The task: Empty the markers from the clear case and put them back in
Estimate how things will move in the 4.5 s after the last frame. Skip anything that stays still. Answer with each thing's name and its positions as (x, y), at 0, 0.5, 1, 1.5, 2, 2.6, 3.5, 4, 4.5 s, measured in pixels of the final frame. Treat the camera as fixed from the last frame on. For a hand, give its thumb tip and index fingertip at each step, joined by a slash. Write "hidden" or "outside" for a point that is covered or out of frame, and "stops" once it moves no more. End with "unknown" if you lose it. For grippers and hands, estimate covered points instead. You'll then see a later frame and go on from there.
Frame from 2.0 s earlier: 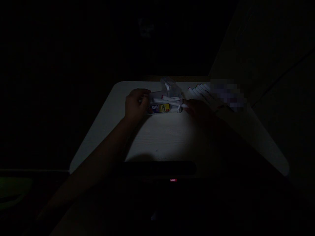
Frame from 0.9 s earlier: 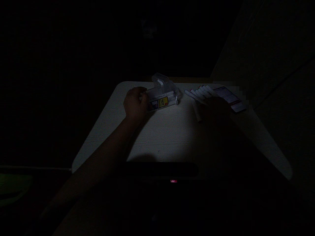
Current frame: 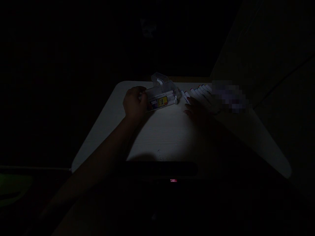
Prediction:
clear plastic marker case: (161, 97) (162, 99) (167, 106) (167, 106) (167, 107) (167, 108) (167, 108) (167, 107) (164, 100)
small bunch of white markers: hidden hidden hidden hidden hidden (172, 110) (172, 110) (172, 109) (194, 98)
left hand: (144, 93)/(146, 91) (145, 94)/(148, 91) (150, 98)/(155, 96) (151, 98)/(156, 96) (150, 99)/(156, 97) (150, 100)/(156, 97) (151, 99)/(156, 97) (150, 99)/(156, 96) (146, 96)/(150, 93)
right hand: (185, 112)/(184, 108) (194, 109)/(188, 105) (184, 109)/(176, 108) (185, 111)/(181, 109) (185, 111)/(180, 107) (183, 113)/(179, 108) (183, 114)/(181, 110) (184, 113)/(179, 109) (207, 99)/(204, 100)

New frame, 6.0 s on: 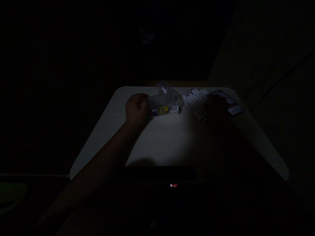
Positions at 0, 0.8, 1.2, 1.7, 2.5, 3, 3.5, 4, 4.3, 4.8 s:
clear plastic marker case: (163, 105) (166, 108) (166, 108) (166, 108) (165, 107) (162, 104) (162, 104) (162, 103) (163, 101) (164, 97)
small bunch of white markers: hidden (174, 116) (174, 115) (176, 114) (179, 109) (194, 96) (192, 101) (192, 101) (191, 100) hidden
left hand: (145, 101)/(149, 98) (149, 102)/(153, 100) (148, 103)/(152, 100) (148, 103)/(152, 100) (147, 102)/(151, 99) (144, 101)/(147, 98) (144, 100)/(147, 97) (146, 100)/(148, 97) (154, 101)/(151, 95) (160, 107)/(151, 94)
right hand: (205, 104)/(205, 97) (187, 117)/(182, 114) (184, 118)/(182, 114) (188, 116)/(181, 108) (191, 111)/(184, 106) (205, 101)/(203, 94) (201, 108)/(203, 103) (198, 106)/(198, 102) (198, 105)/(197, 103) (192, 105)/(191, 96)

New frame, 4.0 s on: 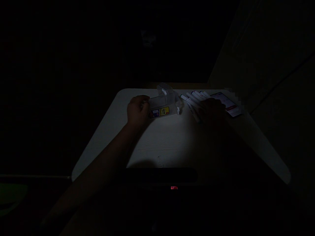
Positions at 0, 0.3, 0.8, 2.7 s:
clear plastic marker case: (163, 106) (164, 104) (166, 100) (162, 101)
left hand: (147, 102)/(150, 99) (155, 103)/(153, 97) (161, 109)/(153, 97) (156, 106)/(158, 106)
right hand: (199, 109)/(199, 104) (199, 107)/(198, 105) (193, 107)/(192, 98) (207, 106)/(206, 103)

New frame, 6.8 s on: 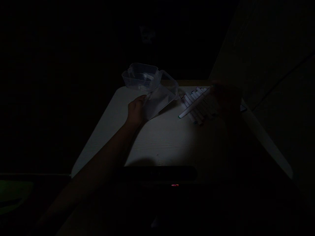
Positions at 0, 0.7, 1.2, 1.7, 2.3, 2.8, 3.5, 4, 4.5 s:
clear plastic marker case: (158, 98) (160, 101) (162, 103) stops
white marker with green ends: (195, 104) (209, 83) (194, 92) (181, 101) (175, 105) (173, 106) (169, 102) stops
left hand: (143, 99)/(151, 100) (145, 100)/(150, 102) (147, 102)/(149, 105) (149, 103)/(149, 108) (149, 103)/(148, 109) (150, 104)/(150, 109) (148, 103)/(150, 108) (148, 103)/(151, 107) (147, 102)/(151, 105)
right hand: (209, 89)/(208, 83) (250, 70)/(237, 67) (208, 88)/(209, 81) (199, 94)/(199, 89) (192, 100)/(191, 96) (194, 101)/(190, 98) (209, 97)/(204, 93) (210, 103)/(213, 99) (217, 96)/(216, 95)

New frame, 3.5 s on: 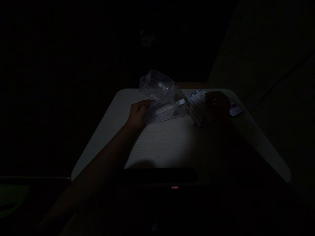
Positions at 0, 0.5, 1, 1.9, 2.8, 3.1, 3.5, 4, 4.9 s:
white marker with pink ends: hidden hidden (207, 97) hidden (188, 101) (188, 102) (186, 103) (185, 103) (170, 109)
right hand: (208, 99)/(203, 95) (209, 106)/(212, 102) (215, 99)/(214, 97) unknown

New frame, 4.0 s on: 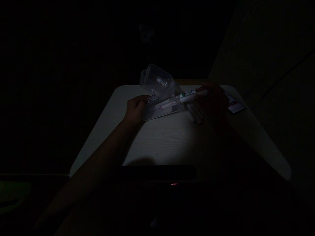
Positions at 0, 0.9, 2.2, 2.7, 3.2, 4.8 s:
white marker with pink ends: (185, 100) (169, 106) stops
right hand: (194, 94)/(197, 85) (196, 97)/(193, 92) (208, 103)/(207, 104) (211, 104)/(209, 101) (208, 104)/(209, 102) unknown

